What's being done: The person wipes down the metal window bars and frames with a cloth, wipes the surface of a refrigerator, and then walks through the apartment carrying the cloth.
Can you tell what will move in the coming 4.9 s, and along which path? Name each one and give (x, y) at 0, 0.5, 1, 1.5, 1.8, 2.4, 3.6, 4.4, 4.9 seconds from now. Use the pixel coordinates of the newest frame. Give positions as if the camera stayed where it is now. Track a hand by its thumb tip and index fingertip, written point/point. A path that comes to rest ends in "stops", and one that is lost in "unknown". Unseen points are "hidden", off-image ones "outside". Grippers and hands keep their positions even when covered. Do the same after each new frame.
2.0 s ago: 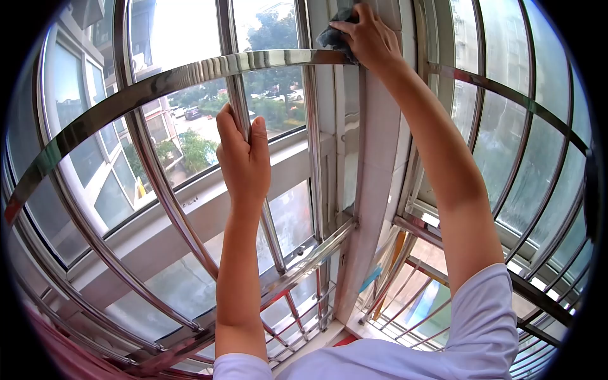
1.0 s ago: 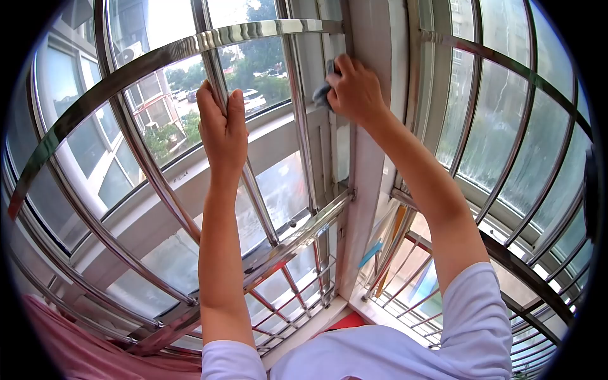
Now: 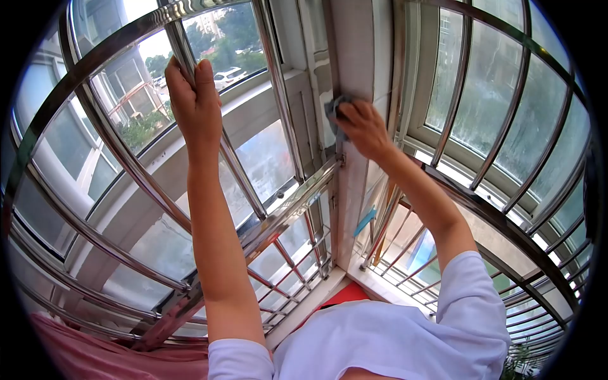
blue-gray cleaning cloth: (338, 115) (341, 147) (357, 109) (334, 173) (315, 169) (334, 173) (279, 228) (232, 269) (245, 260)
left hand: (206, 59)/(197, 54) (208, 60)/(204, 68) (211, 62)/(204, 69) (281, 132)/(272, 104) (308, 156)/(290, 147) (305, 154)/(301, 160) (215, 275)/(198, 267) (220, 280)/(207, 266) (255, 319)/(239, 310)
right hand: (346, 125)/(336, 115) (352, 159)/(347, 145) (365, 125)/(354, 113) (341, 180)/(333, 167) (315, 166)/(313, 159) (323, 183)/(336, 164) (288, 232)/(272, 230) (249, 272)/(240, 272) (258, 260)/(245, 264)

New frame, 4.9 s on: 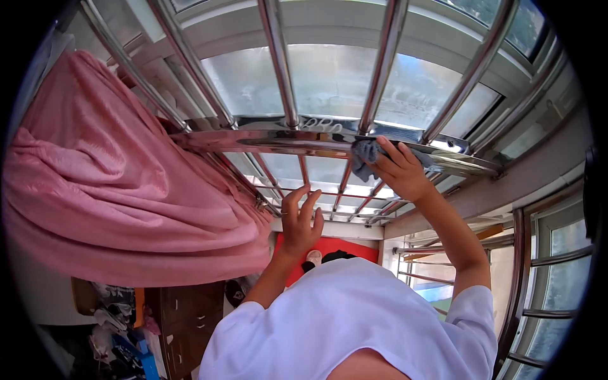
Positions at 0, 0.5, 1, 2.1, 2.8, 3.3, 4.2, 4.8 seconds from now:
blue-gray cleaning cloth: (371, 158) (244, 138) (232, 138) (383, 162) (352, 192) (232, 158) (263, 174) (292, 173)
left hand: (319, 210)/(319, 191) (266, 176)/(224, 161) (229, 165)/(204, 164) (418, 206)/(378, 173) (341, 194)/(344, 177) (221, 160)/(217, 155) (273, 168)/(258, 168) (298, 171)/(282, 164)
right hand: (380, 169)/(368, 160) (238, 159)/(219, 149) (223, 164)/(206, 156) (389, 178)/(380, 170) (361, 211)/(352, 201) (432, 138)/(437, 126) (419, 134)/(431, 126) (420, 135)/(432, 125)

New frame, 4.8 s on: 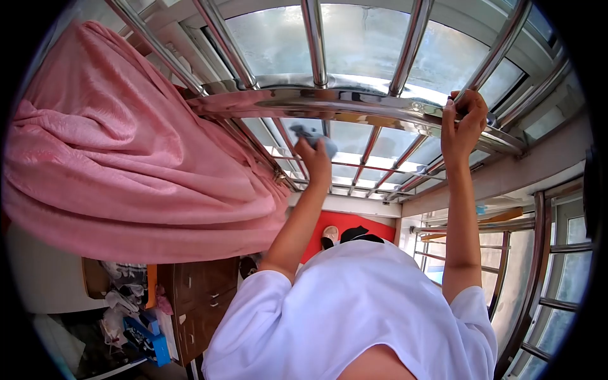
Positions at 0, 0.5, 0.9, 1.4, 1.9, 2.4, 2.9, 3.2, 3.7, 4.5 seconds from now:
blue-gray cleaning cloth: (314, 141) (325, 157) (382, 151) (371, 165) (395, 169) (422, 175) (450, 181) (480, 169) (467, 166) (488, 160)
left hand: (321, 139)/(304, 132) (333, 153)/(323, 150) (381, 143)/(370, 120) (372, 159)/(363, 147) (431, 149)/(424, 132) (423, 166)/(419, 151) (438, 202)/(451, 181) (486, 160)/(501, 160) (508, 141)/(515, 93) (509, 127)/(500, 104)
right hand: (450, 102)/(462, 93) (451, 103)/(463, 90) (451, 105)/(465, 92) (452, 106)/(463, 89) (452, 114)/(454, 93) (445, 124)/(454, 105) (449, 188)/(453, 180) (477, 167)/(481, 171) (464, 159)/(473, 169) (480, 152)/(489, 161)

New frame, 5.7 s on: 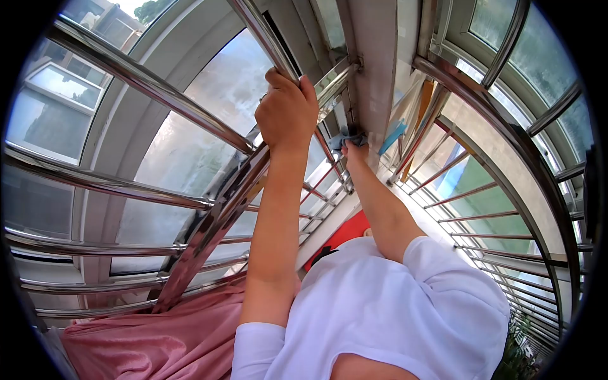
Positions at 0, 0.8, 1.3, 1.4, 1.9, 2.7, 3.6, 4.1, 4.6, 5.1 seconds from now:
blue-gray cleaning cloth: (348, 140) (347, 141) (336, 129) (344, 141) (340, 116) (348, 133) (348, 156) (343, 150) (341, 135) (342, 119)
right hand: (344, 139)/(357, 138) (349, 138)/(358, 133) (335, 131)/(343, 128) (339, 138)/(348, 135) (329, 116)/(337, 111) (347, 132)/(351, 126) (357, 151)/(363, 148) (343, 145)/(347, 142) (340, 137)/(344, 134) (339, 121)/(347, 115)

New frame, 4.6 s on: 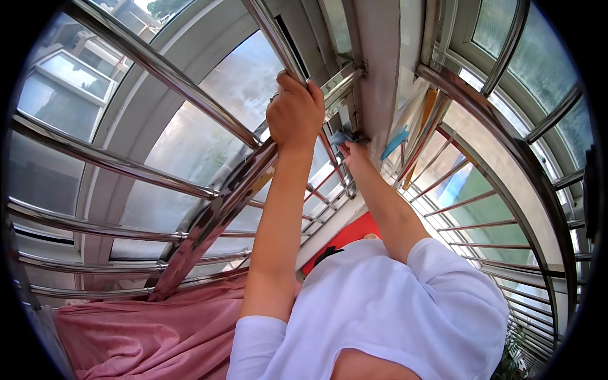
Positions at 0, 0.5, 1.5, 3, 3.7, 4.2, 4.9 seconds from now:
blue-gray cleaning cloth: (345, 139) (347, 123) (349, 130) (370, 131) (358, 137) (401, 132) (397, 51)
left hand: (309, 84)/(285, 83) (313, 85)/(288, 88) (313, 84)/(286, 83) (315, 87)/(289, 87) (344, 143)/(336, 123) (400, 153)/(383, 119) (420, 72)/(390, 39)
right hand: (344, 140)/(348, 138) (343, 124)/(351, 118) (345, 133)/(361, 125) (374, 148)/(371, 142) (371, 136)/(366, 127) (419, 121)/(400, 120) (454, 76)/(453, 61)

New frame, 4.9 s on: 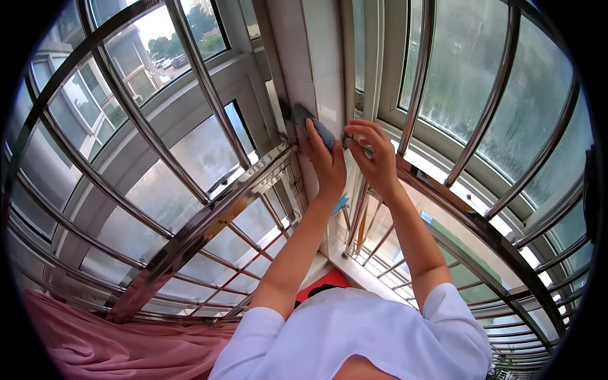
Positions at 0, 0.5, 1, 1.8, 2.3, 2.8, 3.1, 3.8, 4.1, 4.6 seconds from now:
blue-gray cleaning cloth: (314, 127) (341, 111) (347, 163) (347, 113) (350, 39) (372, 18) outside outside hidden outside
left hand: (334, 142)/(309, 118) (334, 135)/(342, 122) (337, 181)/(343, 168) (353, 138)/(357, 122) (363, 73)/(366, 52) (369, 42)/(379, 28) (374, 2)/outside outside unknown
right hand: (355, 141)/(352, 129) (377, 156)/(375, 143) (398, 169)/(394, 163) (398, 121)/(418, 104) (392, 122)/(417, 105) (400, 125)/(418, 104) (397, 126)/(419, 106) stops

